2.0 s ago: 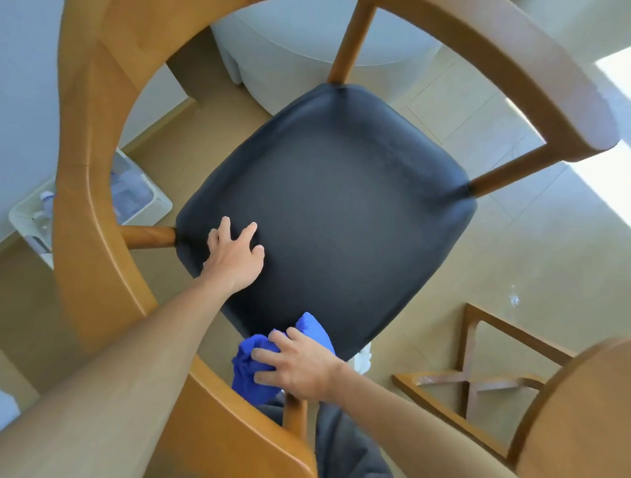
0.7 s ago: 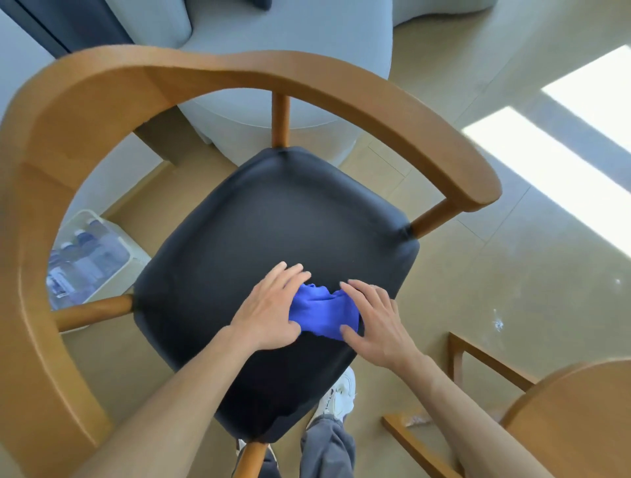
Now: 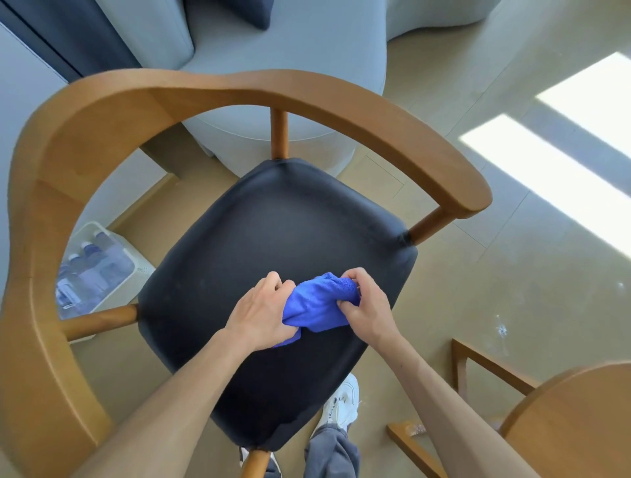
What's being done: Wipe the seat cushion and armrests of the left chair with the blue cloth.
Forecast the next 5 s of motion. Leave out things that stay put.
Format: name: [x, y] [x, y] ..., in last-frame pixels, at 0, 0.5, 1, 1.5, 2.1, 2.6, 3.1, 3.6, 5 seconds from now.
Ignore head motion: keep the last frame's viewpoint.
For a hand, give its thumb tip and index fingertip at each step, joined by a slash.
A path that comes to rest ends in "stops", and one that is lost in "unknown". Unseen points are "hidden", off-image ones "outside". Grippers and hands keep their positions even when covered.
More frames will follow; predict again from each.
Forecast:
blue cloth: [315, 304] [297, 274] [273, 302] [276, 275] [276, 271] [274, 248] [303, 244] [280, 247] [317, 196]
left hand: [294, 324]/[288, 300] [261, 267]/[263, 260] [249, 345]/[262, 327] [233, 269]/[235, 256] [286, 299]/[298, 263] [293, 239]/[279, 221] [319, 249]/[323, 218] [289, 239]/[293, 210] [328, 208]/[333, 177]
right hand: [346, 304]/[341, 288] [345, 265]/[333, 248] [339, 334]/[320, 324] [316, 259]/[315, 244] [362, 270]/[360, 256] [347, 262]/[353, 240] [376, 248]/[376, 229] [357, 252]/[368, 233] [352, 256]/[360, 233]

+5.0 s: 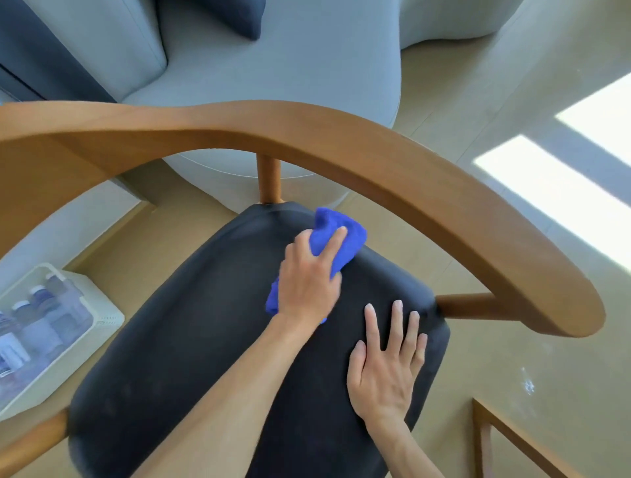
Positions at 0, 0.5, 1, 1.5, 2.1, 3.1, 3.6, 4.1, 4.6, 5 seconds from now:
blue cloth: [318, 259] [285, 252] [130, 333] [238, 311] [240, 306] [119, 389] [320, 384] [238, 448] outside [360, 458]
left hand: [333, 275]/[339, 235] [290, 266]/[309, 231] [134, 327]/[125, 289] [263, 329]/[250, 280] [265, 305]/[240, 271] [138, 373]/[112, 349] [346, 389]/[323, 357] [253, 443]/[233, 412] [217, 471]/[182, 452] [401, 464]/[366, 428]
right hand: [364, 341]/[375, 307] [363, 342]/[374, 306] [364, 342]/[377, 309] [364, 342]/[377, 308] [364, 341]/[376, 307] [363, 343]/[376, 308] [376, 342]/[377, 310] [388, 351]/[385, 316] [361, 355]/[375, 317] [386, 381]/[377, 344]

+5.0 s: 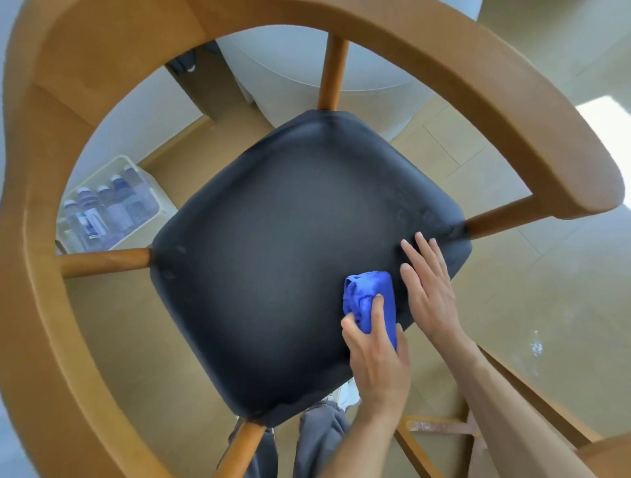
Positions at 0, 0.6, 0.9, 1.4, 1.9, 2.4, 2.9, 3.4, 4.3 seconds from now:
blue cloth: [372, 313] [356, 321] [264, 352] outside outside [32, 462] [19, 140] outside outside
left hand: [405, 323]/[381, 293] [299, 309]/[313, 301] [200, 319]/[216, 302] outside outside outside [25, 340]/[32, 289] [46, 297]/[40, 246] [33, 90]/[21, 39]
right hand: [406, 262]/[403, 238] [336, 335]/[368, 296] [272, 346]/[281, 297] outside outside outside [11, 174]/outside outside outside

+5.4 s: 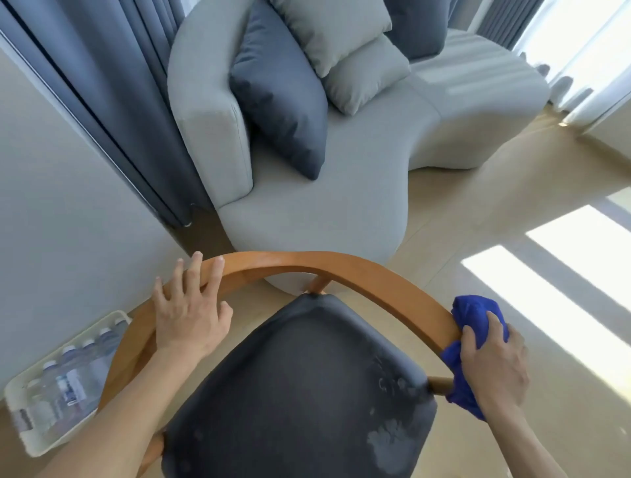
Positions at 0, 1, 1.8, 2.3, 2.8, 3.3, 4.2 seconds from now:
blue cloth: [476, 347] [449, 329] [268, 248] [447, 328] [477, 354] [300, 259] [283, 262]
left hand: [222, 312]/[212, 264] [240, 295]/[236, 251] [226, 282]/[230, 248] [217, 303]/[224, 263] [228, 296]/[225, 253] [228, 299]/[223, 249] [303, 281]/[299, 240]
right hand: [471, 330]/[487, 316] [440, 327]/[464, 313] [255, 244]/[267, 225] [443, 310]/[460, 301] [466, 336]/[489, 330] [287, 255]/[299, 233] [390, 296]/[403, 277]

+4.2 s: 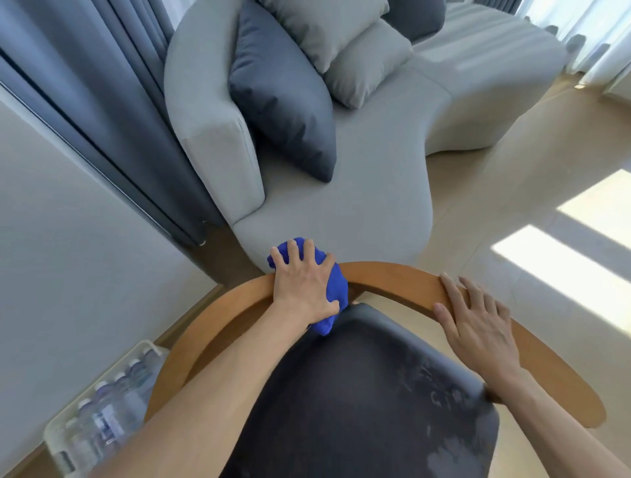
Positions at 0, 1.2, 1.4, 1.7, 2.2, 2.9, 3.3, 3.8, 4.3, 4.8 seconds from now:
blue cloth: [314, 280] [180, 385] outside outside outside outside outside outside [159, 398] [161, 380]
left hand: [338, 298]/[328, 253] [206, 412]/[163, 374] outside outside outside outside outside outside [181, 421]/[164, 375] [173, 411]/[181, 349]
right hand: [438, 305]/[448, 280] [246, 318]/[218, 280] [241, 321]/[219, 282] [224, 338]/[208, 290] outside outside outside outside [163, 447]/[183, 391] [149, 413]/[182, 371]

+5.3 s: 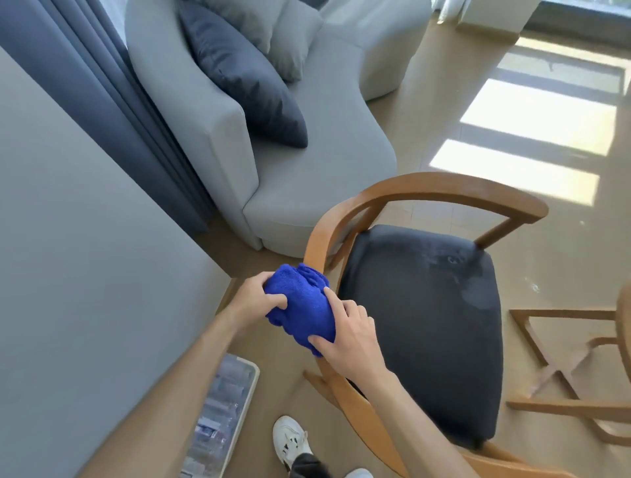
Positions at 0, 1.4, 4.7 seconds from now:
blue cloth: [301, 305] outside [312, 307]
left hand: [284, 303]/[285, 279] [332, 286]/[335, 269] [322, 319]/[293, 292]
right hand: [312, 331]/[326, 283] [474, 475]/[499, 459] [317, 357]/[318, 344]

